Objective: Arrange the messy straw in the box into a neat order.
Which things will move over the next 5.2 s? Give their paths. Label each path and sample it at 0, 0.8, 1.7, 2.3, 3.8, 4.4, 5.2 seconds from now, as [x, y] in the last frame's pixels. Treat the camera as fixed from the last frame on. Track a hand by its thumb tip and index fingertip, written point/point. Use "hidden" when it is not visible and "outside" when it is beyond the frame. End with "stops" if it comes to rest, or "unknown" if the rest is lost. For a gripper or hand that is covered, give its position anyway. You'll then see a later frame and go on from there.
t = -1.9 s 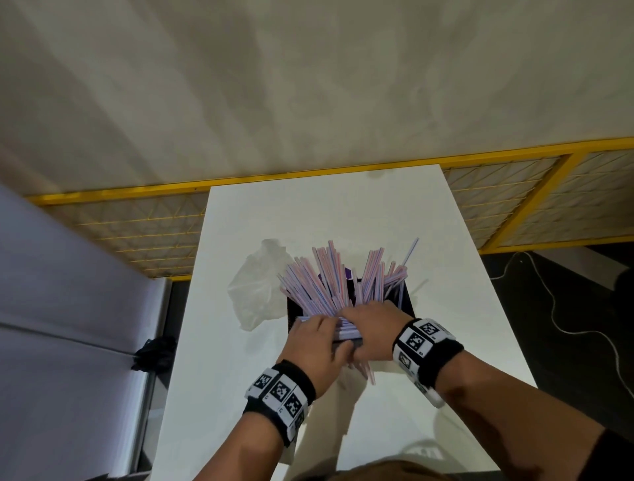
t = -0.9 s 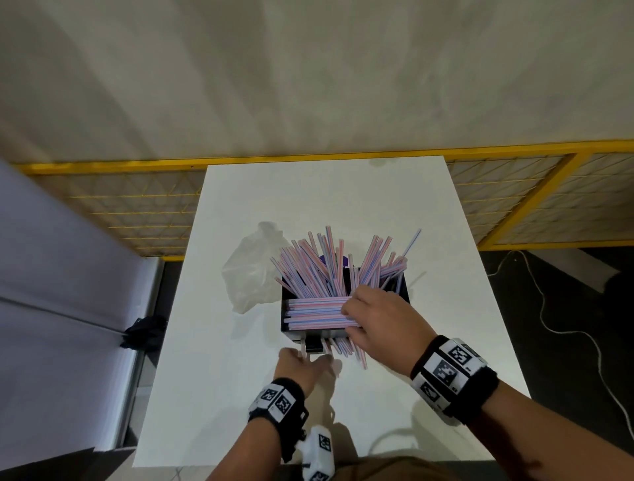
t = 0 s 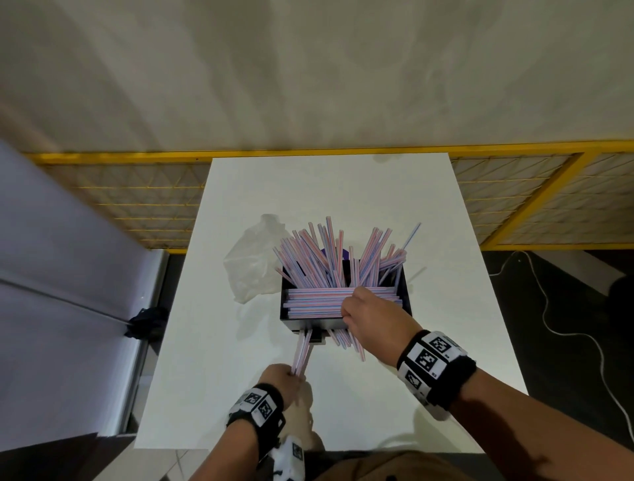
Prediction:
pile of pink and blue striped straws: [335, 303] [338, 302] [341, 302] [353, 303] [328, 303] [357, 299] [354, 302]
left hand: [299, 377]/[301, 386] [287, 303]/[296, 305] [304, 297]/[312, 287] [316, 308]/[330, 285] [376, 297]/[378, 273] [358, 301]/[359, 266] [333, 294]/[323, 275]
right hand: [360, 318]/[352, 321] [368, 296]/[362, 269] [365, 309]/[367, 300] [400, 281]/[394, 253] [392, 282]/[391, 287] [448, 260]/[447, 268] [369, 277]/[372, 265]

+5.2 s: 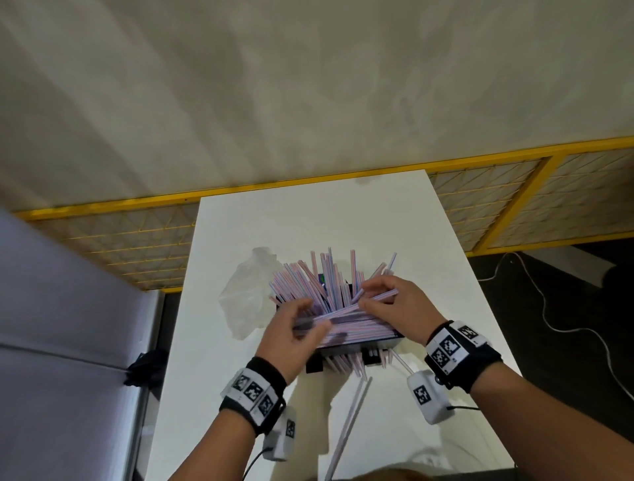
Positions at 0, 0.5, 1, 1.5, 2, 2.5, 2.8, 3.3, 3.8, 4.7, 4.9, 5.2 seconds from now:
pile of pink and blue striped straws: [349, 328] [351, 327] [357, 326] [349, 325] [329, 331] [355, 323] [354, 325] [350, 323] [351, 322] [351, 323] [351, 321] [331, 329]
single striped straw: [349, 426] [349, 426] [376, 419] [352, 382] hidden hidden hidden hidden hidden hidden hidden hidden
few striped straws: hidden hidden hidden hidden hidden [404, 356] [393, 352] [385, 349] [399, 361] [403, 377] [393, 372] [329, 309]
left hand: [328, 323]/[316, 305] [342, 336]/[327, 316] [349, 331]/[359, 322] [320, 310]/[329, 312] [312, 321]/[313, 308] [346, 339]/[340, 311] [345, 337]/[341, 314] [346, 337]/[342, 315] [346, 336]/[342, 314] [347, 336]/[342, 311] [330, 317]/[332, 304] [260, 287]/[289, 294]
right hand: [361, 303]/[362, 290] [379, 322]/[378, 312] [388, 420]/[380, 401] [372, 375]/[376, 382] [339, 317]/[337, 322] [425, 327]/[425, 312] [397, 359]/[400, 364] [381, 351]/[390, 365] [404, 375]/[416, 384] [433, 396]/[437, 402] [427, 386]/[431, 386] [367, 314]/[373, 318]

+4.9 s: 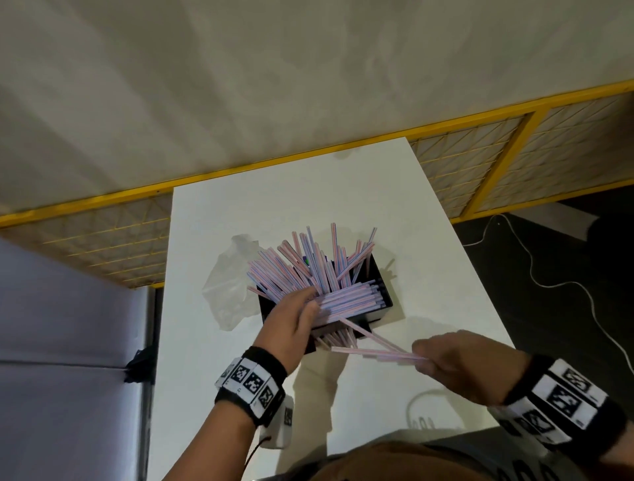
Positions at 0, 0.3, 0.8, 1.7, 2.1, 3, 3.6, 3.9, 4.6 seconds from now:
pile of pink and blue striped straws: [335, 303] [314, 314] [303, 311] [325, 305] [328, 304] [326, 298] stops
few striped straws: [381, 350] [310, 294] [303, 290] hidden hidden hidden hidden hidden hidden
left hand: [313, 302]/[315, 287] [235, 279]/[269, 283] [282, 288]/[265, 274] [305, 313]/[302, 302] [312, 322]/[310, 305] [314, 325]/[317, 324] stops
right hand: [415, 360]/[419, 360] [350, 296]/[356, 299] [322, 318]/[319, 290] [367, 303]/[353, 302] [352, 303]/[348, 304] [342, 341]/[346, 343] [343, 337]/[348, 348] [341, 340]/[346, 347] [349, 341]/[356, 354]

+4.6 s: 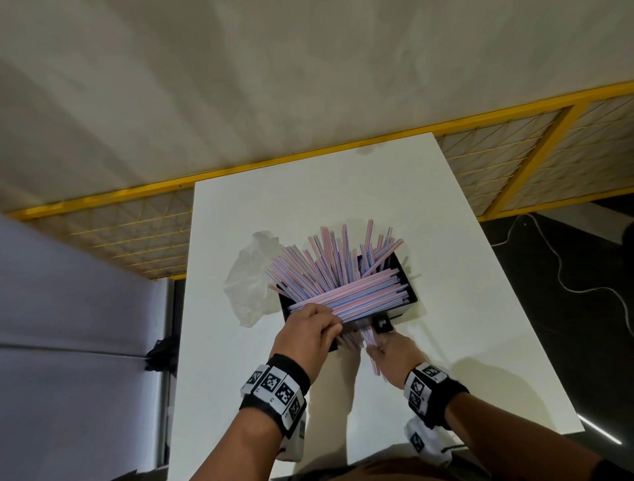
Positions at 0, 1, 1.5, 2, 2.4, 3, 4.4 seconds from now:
pile of pink and blue striped straws: [352, 298] [349, 301] [336, 314] [338, 310] [343, 302] [348, 315] [324, 323]
black plastic box: [346, 293] [343, 298] [343, 309] stops
small bunch of striped straws: [371, 342] [420, 375] [327, 291] [331, 291] hidden hidden hidden
left hand: [335, 323]/[339, 324] [336, 323]/[339, 324] [249, 290]/[279, 290] [305, 290]/[300, 283] [336, 307]/[325, 289] [354, 333]/[336, 312] [399, 296]/[383, 266]
right hand: [370, 343]/[377, 357] [456, 394]/[461, 393] [378, 297]/[387, 300] [365, 294]/[364, 281] [355, 308]/[354, 287] [354, 333]/[360, 310] [407, 272]/[410, 240]

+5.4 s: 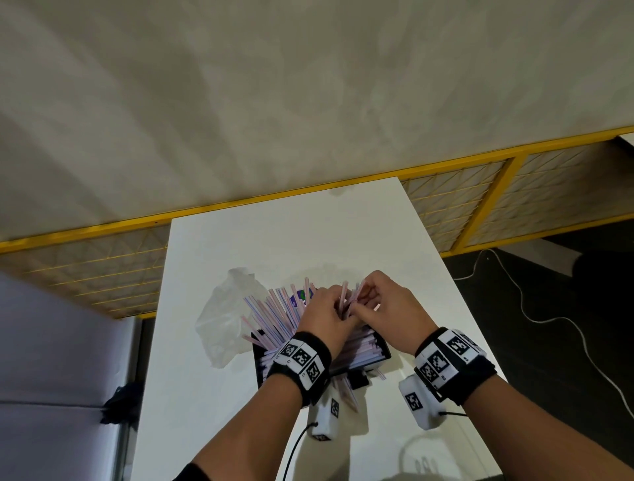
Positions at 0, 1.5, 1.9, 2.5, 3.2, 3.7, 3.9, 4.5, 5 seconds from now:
pile of pink and blue striped straws: [349, 352] [331, 352] [321, 354] [305, 363] [309, 361] [318, 362] [318, 360] [322, 359] [314, 361]
handful of striped straws: [350, 300] [328, 296] [308, 296] [286, 311] [305, 347] hidden hidden hidden hidden
left hand: [364, 311]/[360, 306] [343, 292]/[341, 301] [321, 285]/[324, 289] [299, 301]/[304, 300] [293, 348]/[281, 331] [309, 357]/[305, 342] [298, 360]/[303, 337] [310, 355]/[302, 327] [304, 346]/[303, 350]
right hand: [353, 306]/[361, 297] [350, 370]/[347, 345] [352, 367]/[351, 348] [316, 334]/[312, 303] [321, 348]/[325, 331] [319, 342]/[342, 347] [321, 342]/[335, 341] [322, 326]/[331, 327] [314, 343]/[320, 345]

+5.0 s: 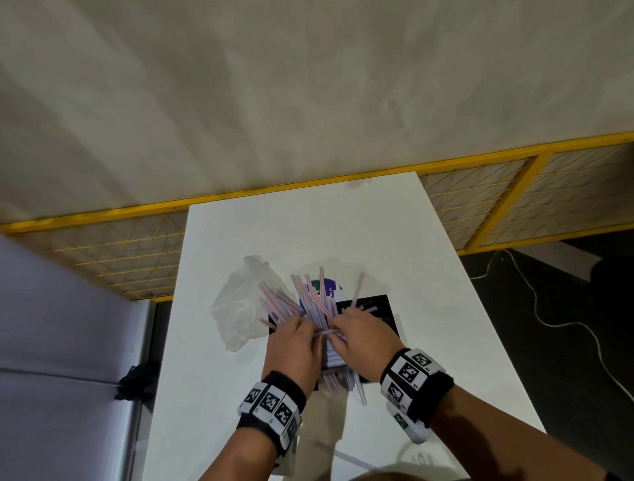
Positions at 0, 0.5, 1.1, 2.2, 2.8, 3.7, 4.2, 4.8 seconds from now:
pile of pink and blue striped straws: [328, 349] [322, 349] [345, 344] [328, 349] [348, 345] [345, 342] [314, 349] [301, 353]
left hand: [319, 334]/[317, 337] [284, 347]/[295, 329] [324, 372]/[322, 356] [317, 351]/[315, 328] [339, 364]/[332, 337] [323, 350]/[328, 337] [279, 327]/[265, 327] [280, 320]/[286, 314]
right hand: [329, 331]/[334, 333] [351, 336]/[350, 339] [353, 467]/[359, 435] [330, 332]/[330, 326] [396, 385]/[392, 372] [409, 373]/[407, 374] [345, 329]/[346, 330] [299, 325]/[310, 333]

